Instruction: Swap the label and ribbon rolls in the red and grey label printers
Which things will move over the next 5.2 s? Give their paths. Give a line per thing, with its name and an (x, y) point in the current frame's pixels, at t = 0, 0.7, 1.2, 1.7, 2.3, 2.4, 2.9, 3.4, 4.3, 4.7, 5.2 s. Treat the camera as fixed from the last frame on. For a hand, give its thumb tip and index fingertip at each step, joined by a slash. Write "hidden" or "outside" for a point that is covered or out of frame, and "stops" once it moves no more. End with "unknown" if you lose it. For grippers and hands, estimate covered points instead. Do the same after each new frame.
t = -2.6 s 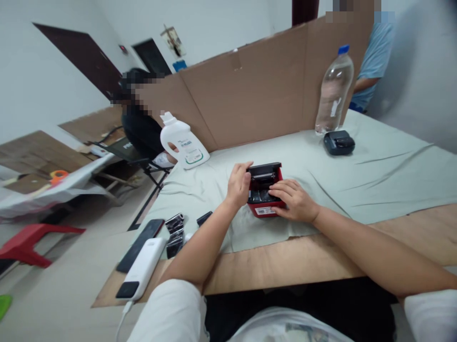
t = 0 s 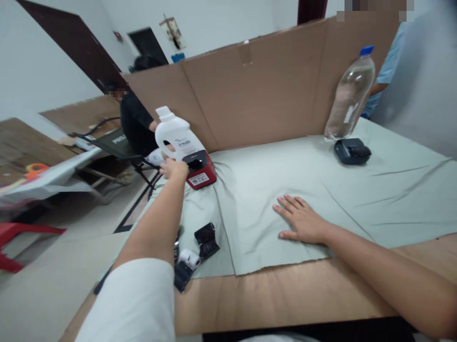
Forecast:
grey label printer: (352, 151) (352, 151) (346, 149) (270, 205) (285, 212) (285, 212) (288, 214) (291, 225) (289, 229) (287, 225) (286, 222)
left hand: (203, 153)/(205, 154) (278, 220)/(277, 208) (278, 219)/(278, 208) (267, 203)/(254, 188) (273, 210)/(266, 189) (272, 211)/(267, 189) (275, 215)/(271, 190) (276, 221)/(278, 198) (285, 218)/(289, 218) (287, 219)/(286, 213) (285, 218)/(286, 206)
right hand: (278, 236)/(274, 207) (302, 198)/(301, 185) (337, 158)/(352, 146) (273, 230)/(272, 205) (289, 213)/(293, 189) (290, 212)/(293, 189) (299, 215)/(292, 188) (306, 194)/(304, 204) (296, 199)/(300, 208) stops

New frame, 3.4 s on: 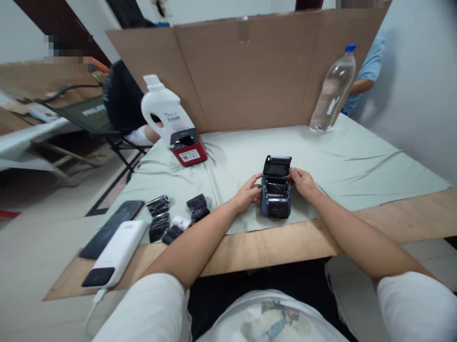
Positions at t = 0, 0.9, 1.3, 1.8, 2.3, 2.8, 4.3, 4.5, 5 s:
glossy black ribbon roll: (276, 190) (275, 189) (274, 188) (271, 186) (275, 185) (225, 186) (166, 210) stops
purplish black ribbon roll: (197, 205) (197, 205) (197, 205) (197, 205) (197, 205) (197, 205) (276, 193) stops
left hand: (263, 192)/(266, 174) (271, 189)/(274, 189) (273, 192)/(272, 188) (270, 190)/(272, 181) (273, 190)/(276, 182) (226, 186)/(230, 176) (278, 191)/(274, 187) (280, 188)/(273, 189) (278, 195)/(277, 193)
right hand: (290, 168)/(288, 179) (281, 175)/(284, 184) (281, 175)/(283, 183) (280, 176)/(283, 183) (280, 176)/(283, 181) (280, 178)/(282, 181) (280, 178)/(281, 181) (280, 179)/(281, 181) (282, 173)/(278, 172)

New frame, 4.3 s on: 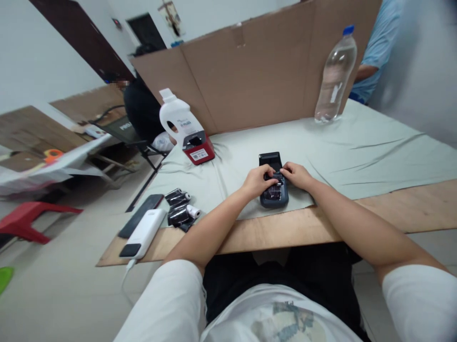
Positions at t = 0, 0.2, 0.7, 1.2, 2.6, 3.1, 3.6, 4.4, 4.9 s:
red and black label printer: (199, 149) (199, 149) (199, 149) (199, 149) (199, 149) (199, 149) (199, 149) (200, 147) (221, 147)
grey label printer: (273, 188) (274, 188) (273, 188) (273, 189) (263, 174) (335, 132) (343, 132) stops
left hand: (276, 181)/(271, 177) (277, 178)/(270, 179) (276, 185)/(275, 183) (275, 190)/(269, 161) (253, 162)/(252, 166) (262, 175)/(259, 175) (266, 178)/(262, 178) (209, 140)/(190, 138) (227, 142)/(213, 141)
right hand: (280, 170)/(282, 173) (280, 170)/(282, 173) (281, 165)/(278, 164) (276, 173)/(277, 173) (273, 174)/(270, 167) (337, 130)/(341, 129) (317, 138)/(319, 133) (281, 166)/(279, 167) (280, 168)/(278, 168)

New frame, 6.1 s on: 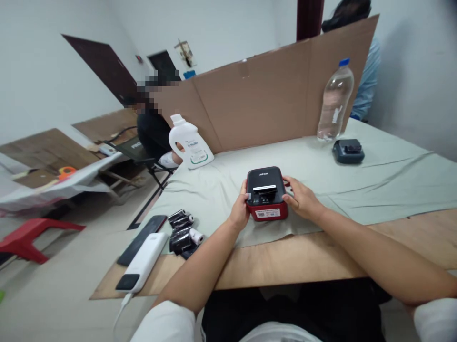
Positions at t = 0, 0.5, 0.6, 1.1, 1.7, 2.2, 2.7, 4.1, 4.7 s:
black roll with matte tail: hidden (263, 195) (263, 195) (263, 195) (269, 186) (242, 182) (193, 204) (188, 193) (188, 193)
glossy black ribbon roll: (176, 217) (176, 217) (176, 217) (176, 217) (176, 217) (176, 217) (176, 217) (264, 189) (263, 196)
left hand: (249, 193)/(248, 178) (249, 197)/(245, 181) (250, 196)/(245, 181) (246, 188)/(244, 178) (267, 193)/(266, 187) (242, 185)/(245, 179) (190, 211)/(189, 206) (267, 188)/(270, 182) (253, 163)/(251, 153)
right hand: (281, 198)/(280, 178) (270, 210)/(266, 204) (271, 210)/(265, 203) (272, 215)/(274, 182) (273, 214)/(274, 178) (274, 212)/(274, 178) (273, 212)/(274, 178) (274, 213)/(269, 186) (274, 209)/(273, 205)

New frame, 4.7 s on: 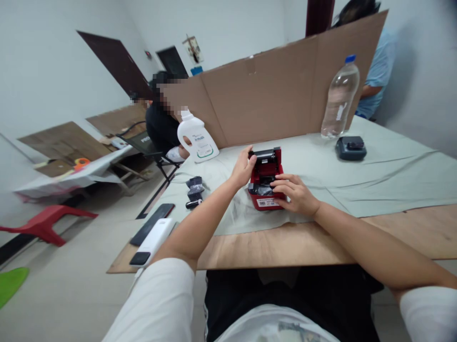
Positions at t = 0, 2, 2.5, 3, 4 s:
red and black label printer: (266, 185) (263, 181) (213, 157) (212, 158) (208, 160)
left hand: (256, 155)/(254, 146) (245, 177)/(250, 173) (203, 150)/(211, 150) unknown

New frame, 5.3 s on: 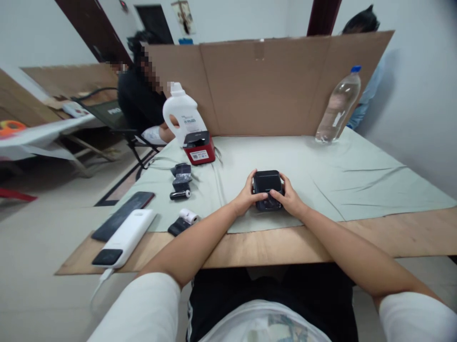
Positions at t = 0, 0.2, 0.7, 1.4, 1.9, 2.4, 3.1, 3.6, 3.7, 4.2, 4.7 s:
grey label printer: (268, 190) (271, 192) (272, 192) (277, 200) (273, 199) (275, 201) (270, 199) stops
purplish black ribbon roll: hidden hidden hidden (275, 195) (275, 195) (277, 196) (270, 192) (274, 189) (274, 190) (274, 186) (196, 201)
left hand: (267, 194)/(256, 170) (259, 189)/(258, 171) (261, 188)/(259, 172) (262, 198)/(266, 180) (256, 193)/(262, 188) (269, 193)/(268, 190) (266, 193)/(263, 188) (267, 191)/(268, 185) (266, 191)/(268, 185) (267, 186)/(271, 179) (193, 200)/(198, 194)
right hand: (270, 192)/(277, 174) (272, 191)/(278, 174) (281, 190)/(276, 175) (286, 176)/(288, 189) (281, 181)/(281, 189) (281, 180)/(282, 188) (280, 182)/(281, 189) (272, 207)/(272, 181) stops

